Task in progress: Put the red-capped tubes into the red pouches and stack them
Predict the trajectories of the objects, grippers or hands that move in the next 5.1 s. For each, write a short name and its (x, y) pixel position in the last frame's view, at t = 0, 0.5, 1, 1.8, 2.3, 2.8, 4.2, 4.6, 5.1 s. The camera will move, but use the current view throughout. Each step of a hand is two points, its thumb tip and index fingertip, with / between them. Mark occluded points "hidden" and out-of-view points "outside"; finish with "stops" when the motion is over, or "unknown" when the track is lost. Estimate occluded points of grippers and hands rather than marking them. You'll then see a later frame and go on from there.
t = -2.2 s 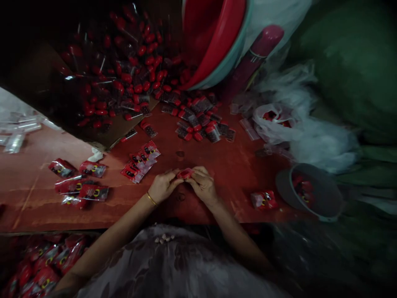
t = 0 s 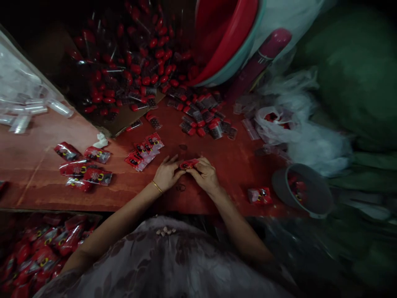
red printed pouch: (189, 164) (187, 162) (185, 156) (187, 153) (185, 159) (186, 162) (186, 165) (186, 167) (186, 156)
left hand: (185, 171)/(185, 165) (179, 170)/(185, 162) (181, 163)/(182, 159) (183, 161)/(185, 156) (187, 166)/(187, 160) (187, 168)/(189, 160) (189, 169)/(191, 163) (188, 171)/(189, 163) (190, 172)/(188, 169)
right hand: (186, 170)/(186, 168) (182, 169)/(183, 167) (183, 166)/(183, 162) (194, 162)/(190, 165) (195, 165)/(190, 169) (194, 167)/(189, 168) (195, 170)/(191, 168) (188, 168)/(186, 167) (192, 166)/(188, 163)

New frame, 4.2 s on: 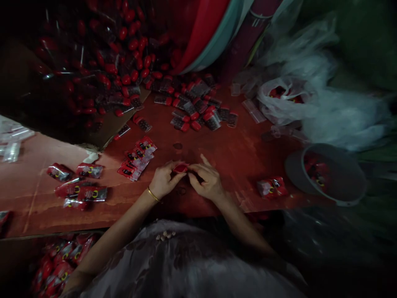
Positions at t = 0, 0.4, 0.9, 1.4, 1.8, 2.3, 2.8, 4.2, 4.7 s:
red printed pouch: (181, 169) (181, 170) (177, 161) (173, 163) (174, 164) (176, 167) (174, 163) (175, 161) (179, 166)
left hand: (185, 173)/(186, 165) (184, 174)/(185, 164) (184, 178)/(182, 174) (177, 186)/(179, 183) (177, 184)/(179, 181) (177, 179)/(177, 183) (174, 173)/(176, 180) (178, 167)/(180, 158) (180, 168)/(183, 158)
right hand: (191, 174)/(185, 171) (183, 172)/(182, 170) (185, 171)/(180, 168) (182, 175)/(180, 177) (179, 174)/(180, 176) (184, 175)/(182, 178) (182, 172)/(181, 174) (183, 165)/(183, 169) (184, 166)/(185, 169)

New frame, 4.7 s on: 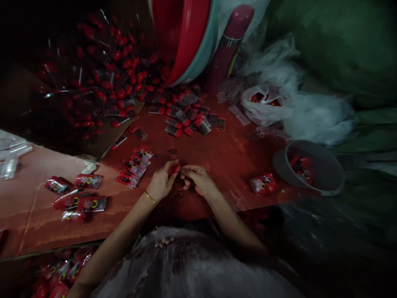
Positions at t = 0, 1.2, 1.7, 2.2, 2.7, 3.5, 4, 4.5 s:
red printed pouch: (175, 170) (175, 169) (173, 159) (161, 160) (167, 166) (170, 163) (176, 160) (168, 145)
clear plastic tube: hidden hidden hidden (167, 182) (165, 180) (173, 178) (181, 174) (176, 173)
left hand: (175, 172)/(178, 162) (175, 173)/(177, 166) (175, 179)/(176, 163) (168, 181)/(173, 178) (168, 184)/(171, 185) (165, 160)/(170, 161) (170, 155)/(173, 160) (162, 141)/(163, 147)
right hand: (179, 169)/(180, 173) (177, 172)/(174, 169) (173, 172)/(176, 172) (170, 177)/(164, 172) (170, 175)/(169, 170) (170, 178)/(169, 174) (175, 175)/(174, 169) (172, 177)/(171, 170)

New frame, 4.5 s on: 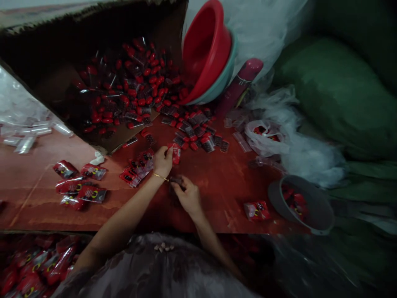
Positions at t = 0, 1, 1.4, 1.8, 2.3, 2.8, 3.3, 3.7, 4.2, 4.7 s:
red printed pouch: (176, 154) (110, 185) (143, 192) (149, 193) (149, 192) (149, 192) (149, 192) (136, 188) (144, 184) (157, 176)
clear plastic tube: (177, 181) (189, 169) stops
left hand: (171, 149)/(171, 154) (106, 178)/(109, 184) (140, 186)/(142, 190) (147, 187)/(149, 191) (147, 187)/(150, 190) (147, 187)/(150, 190) (147, 187)/(150, 190) (134, 181)/(135, 187) (142, 178)/(144, 179) (154, 171)/(156, 171)
right hand: (173, 184)/(173, 177) (177, 187)/(181, 182) (186, 169)/(187, 166) (176, 151)/(174, 151) (180, 150)/(179, 151) (189, 168)/(189, 169) (184, 158)/(183, 159) (149, 160)/(148, 159) (185, 159)/(185, 158) (189, 168)/(190, 166)

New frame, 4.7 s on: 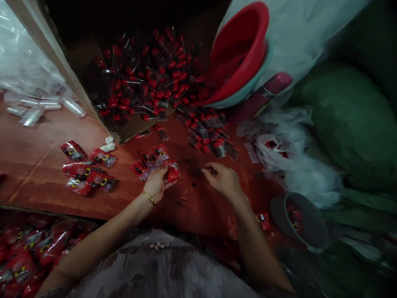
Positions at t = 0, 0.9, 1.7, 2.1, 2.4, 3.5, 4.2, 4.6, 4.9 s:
red printed pouch: (171, 172) (181, 164) (177, 166) (187, 170) (181, 169) (183, 173) (192, 179) (194, 182) (195, 182)
left hand: (168, 167)/(170, 167) (184, 162)/(175, 164) (176, 159)/(174, 163) (190, 170)/(187, 168) (187, 168)/(186, 169) (186, 170)/(184, 175) (195, 177)/(193, 182) (196, 178)/(192, 185) (197, 180)/(193, 186)
right hand: (204, 169)/(204, 168) (186, 176)/(184, 179) (187, 182)/(185, 183) (189, 182)/(185, 185) (185, 182)/(182, 186) (195, 187)/(190, 191) (197, 191)/(194, 200) (198, 189)/(197, 200) (199, 191)/(195, 198)

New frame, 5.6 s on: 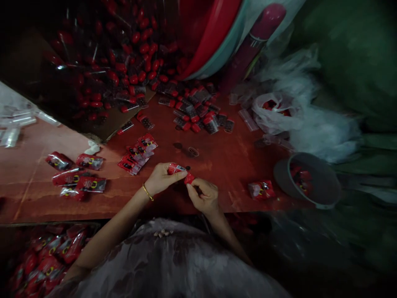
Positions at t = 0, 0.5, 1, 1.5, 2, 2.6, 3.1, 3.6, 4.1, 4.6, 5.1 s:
red printed pouch: (177, 170) (168, 164) (184, 182) (182, 177) (186, 153) (186, 154) (187, 154) (187, 154) (180, 166) (177, 166) (176, 166)
red tube cap: (189, 179) (189, 184) (193, 171) (190, 174) (196, 149) (192, 148) (194, 149) stops
left hand: (186, 172)/(179, 177) (173, 160)/(171, 169) (192, 181)/(193, 176) (189, 179)/(190, 173) (191, 157)/(192, 147) (193, 155)/(193, 150) (192, 156)/(193, 151) (191, 156)/(193, 149) (185, 163)/(183, 151) (180, 173)/(182, 171) (176, 172)/(175, 169)
right hand: (188, 184)/(188, 189) (189, 187)/(188, 194) (195, 174)/(191, 179) (195, 179)/(188, 171) (195, 150)/(195, 147) (196, 151)/(194, 147) (197, 152)/(195, 147) (194, 155)/(194, 145) (202, 163)/(199, 158) (189, 174)/(190, 161) (185, 169)/(184, 173)

